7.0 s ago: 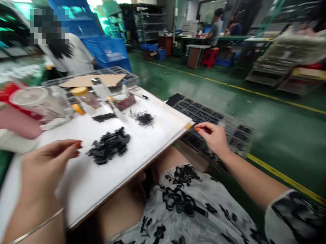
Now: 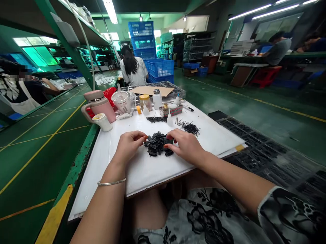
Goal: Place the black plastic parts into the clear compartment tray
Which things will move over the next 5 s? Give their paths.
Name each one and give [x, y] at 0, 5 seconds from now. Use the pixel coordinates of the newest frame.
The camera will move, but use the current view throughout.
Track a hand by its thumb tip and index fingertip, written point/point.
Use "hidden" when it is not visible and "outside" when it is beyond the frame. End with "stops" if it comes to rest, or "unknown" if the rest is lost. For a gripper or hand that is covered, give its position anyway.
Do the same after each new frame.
right hand: [166, 145]/[168, 141] [272, 177]/[266, 176]

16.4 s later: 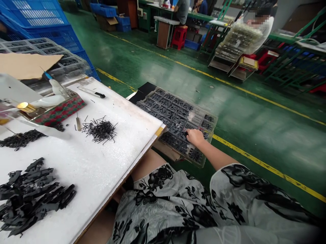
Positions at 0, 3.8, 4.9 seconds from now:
right hand: [187, 136]/[188, 134] [193, 132]/[190, 132] [191, 136]/[188, 137]

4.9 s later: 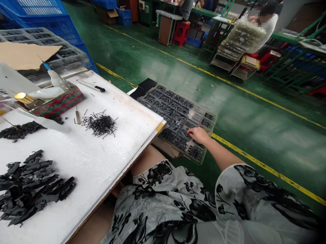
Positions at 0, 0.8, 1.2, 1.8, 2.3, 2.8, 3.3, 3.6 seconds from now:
handful of black plastic parts: hidden hidden hidden [64, 177] [88, 154] [161, 144] [197, 134] [190, 128]
right hand: [191, 133]/[188, 134] [194, 117]/[190, 115] [93, 140]/[87, 141] [68, 187]/[61, 180] [89, 156]/[93, 147] [164, 139]/[156, 144] [197, 132]/[196, 131] [193, 130]/[191, 129]

